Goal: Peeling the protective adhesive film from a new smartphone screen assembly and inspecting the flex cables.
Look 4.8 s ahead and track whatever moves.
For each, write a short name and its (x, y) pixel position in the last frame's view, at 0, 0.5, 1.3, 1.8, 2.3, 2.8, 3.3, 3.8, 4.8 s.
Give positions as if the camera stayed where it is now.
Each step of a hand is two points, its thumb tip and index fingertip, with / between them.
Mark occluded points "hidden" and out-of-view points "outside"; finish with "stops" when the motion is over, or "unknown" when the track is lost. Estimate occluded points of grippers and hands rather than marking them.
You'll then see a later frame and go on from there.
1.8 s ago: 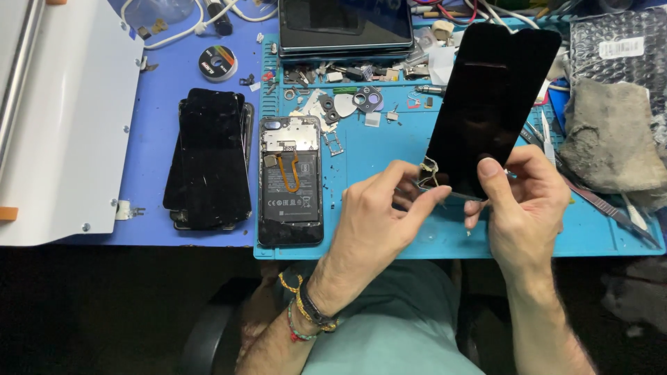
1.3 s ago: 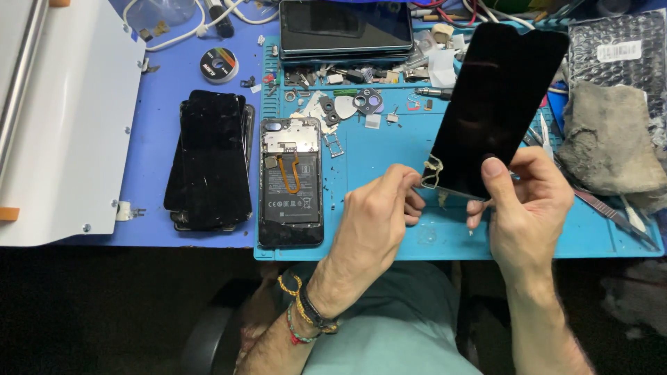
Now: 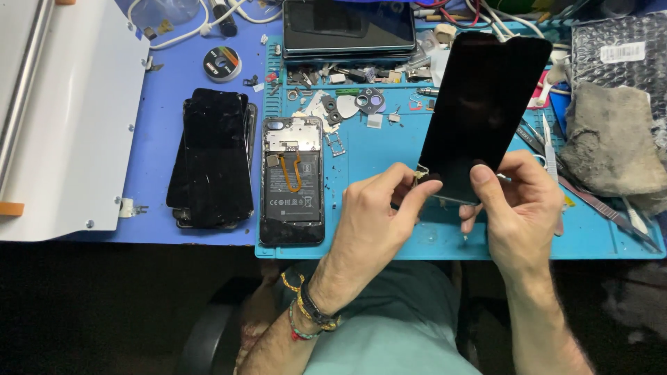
black notched smartphone screen panel: (480, 117) (484, 115) (479, 117) (464, 123) (477, 119) (464, 123) (469, 124) (480, 119) (470, 123)
yellowish adhesive film strip: (421, 173) (432, 174) (433, 181) (416, 175) (419, 175) (418, 179) (417, 183) (416, 188) hidden
left hand: (438, 185)/(412, 198) (449, 206)/(422, 143) (439, 200)/(416, 140) (422, 181)/(418, 185) (407, 179)/(415, 139) (416, 179)/(418, 188) (429, 178)/(414, 199) (404, 176)/(426, 155) (428, 181)/(418, 202)

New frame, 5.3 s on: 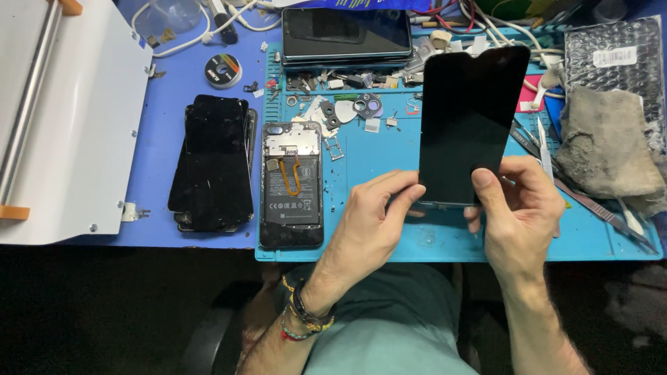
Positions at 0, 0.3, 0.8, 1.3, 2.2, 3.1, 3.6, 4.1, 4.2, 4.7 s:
black notched smartphone screen panel: (470, 126) (477, 121) (472, 128) (479, 123) (524, 107) (510, 109) (485, 117) (492, 113) (486, 114) (481, 117)
yellowish adhesive film strip: hidden (412, 187) (419, 190) (426, 194) hidden hidden hidden hidden hidden hidden
left hand: (421, 187)/(416, 204) (400, 172)/(422, 145) (425, 186)/(421, 198) (449, 208)/(429, 168) (400, 186)/(423, 172) (407, 178)/(420, 162) (419, 187)/(422, 193) (422, 183)/(424, 173) (432, 190)/(419, 197) (407, 175)/(421, 154)
right hand: (479, 170)/(487, 175) (480, 168)/(487, 174) (475, 172)/(479, 179) (482, 169)/(485, 180) (516, 157)/(522, 171) (508, 160)/(512, 173) (483, 167)/(493, 174) (492, 161)/(500, 173) (487, 164)/(497, 176) (485, 163)/(492, 175)

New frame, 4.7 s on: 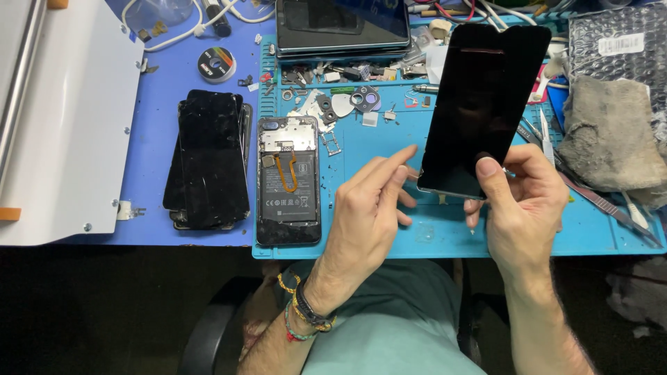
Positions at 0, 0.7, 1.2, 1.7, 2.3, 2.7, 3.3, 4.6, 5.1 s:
black notched smartphone screen panel: (480, 110) (467, 114) (470, 116) (498, 108) (498, 109) (484, 114) (484, 112) (480, 116) (420, 155)
left hand: (404, 171)/(419, 149) (406, 174)/(409, 184) (427, 181)/(412, 191) (397, 173)/(412, 182) (425, 185)/(418, 189) (406, 165)/(420, 159) (396, 171)/(417, 186) (411, 187)/(418, 148) (382, 164)/(382, 192)
right hand: (485, 158)/(492, 169) (468, 166)/(477, 172) (474, 164)/(483, 171) (500, 155)/(509, 170) (501, 158)/(507, 170) (489, 161)/(497, 172) (492, 160)/(499, 169) (490, 163)/(496, 172) (451, 194)/(454, 193)

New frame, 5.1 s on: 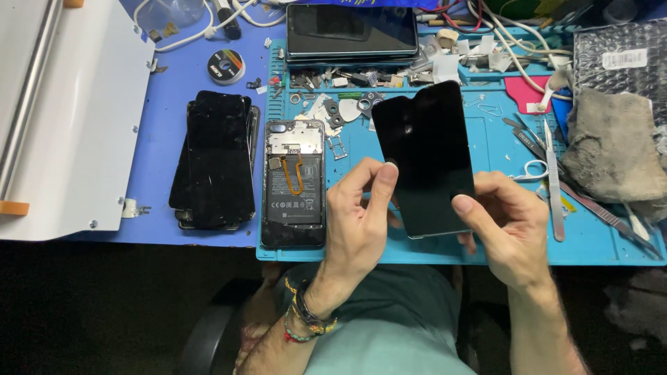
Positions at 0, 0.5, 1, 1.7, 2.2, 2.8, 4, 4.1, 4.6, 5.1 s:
black notched smartphone screen panel: (427, 161) (474, 136) (465, 141) (457, 168) (446, 167) (442, 162) (441, 169) (442, 164) (444, 160) (452, 166)
left hand: (391, 169)/(390, 197) (391, 168)/(394, 140) (384, 152)/(397, 123) (442, 168)/(449, 152) (433, 150)/(431, 142) (432, 141)/(431, 130) (434, 150)/(431, 145) (433, 147)/(429, 140) (432, 140)/(427, 135) (446, 151)/(441, 139)
right hand: (457, 201)/(460, 200) (490, 178)/(495, 188) (486, 185)/(488, 191) (481, 129)/(476, 133) (482, 135)/(466, 134) (482, 135)/(464, 126) (473, 138)/(452, 136) (479, 135)/(455, 127) (484, 129)/(475, 128) (478, 121)/(477, 132)

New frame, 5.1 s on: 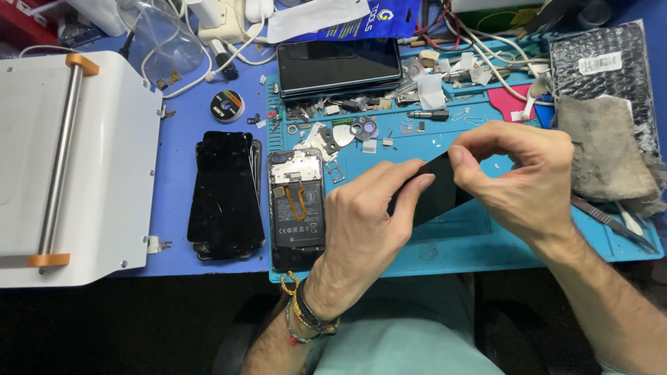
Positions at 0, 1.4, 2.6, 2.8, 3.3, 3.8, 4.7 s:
black notched smartphone screen panel: (436, 190) (434, 188) (418, 198) (398, 192) (401, 192) (393, 189) (393, 189)
left hand: (427, 178)/(423, 167) (422, 182)/(418, 175) (402, 180)/(411, 152) (377, 177)/(377, 157) (387, 175)/(391, 159) (375, 172)/(380, 159) (411, 174)/(396, 173)
right hand: (456, 145)/(456, 156) (467, 150)/(459, 157) (423, 153)/(426, 162) (467, 119)/(458, 119) (413, 154)/(431, 155) (430, 146)/(422, 147) (434, 149)/(429, 151)

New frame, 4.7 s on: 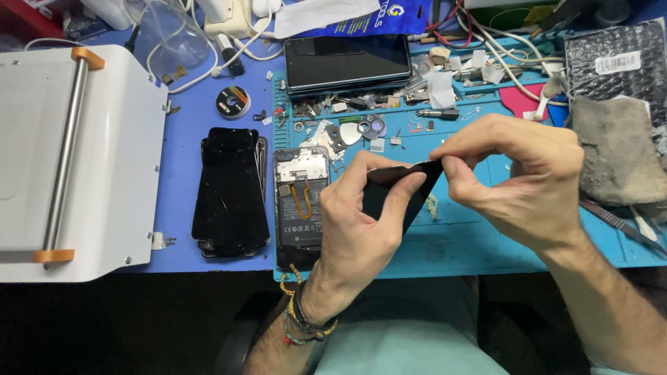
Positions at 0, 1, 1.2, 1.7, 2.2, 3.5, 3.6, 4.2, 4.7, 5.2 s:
black notched smartphone screen panel: (400, 192) (395, 191) (395, 191) (399, 190) (402, 191) (392, 195) (388, 194) (388, 201) (384, 199) (381, 188)
left hand: (419, 177)/(404, 176) (419, 178)/(409, 176) (419, 177)/(412, 176) (425, 178)/(413, 174) (426, 180)/(413, 177) (410, 181)/(397, 179) (404, 179)/(392, 176) (410, 188)/(396, 180) (398, 183)/(385, 176) (395, 179)/(387, 174)
right hand: (444, 151)/(438, 153) (428, 157)/(419, 161) (425, 155)/(424, 161) (439, 153)/(436, 158) (453, 150)/(448, 159) (442, 159)/(436, 162) (431, 171)/(430, 173) (433, 182)/(431, 176) (454, 198)/(461, 169) (438, 201)/(443, 197)

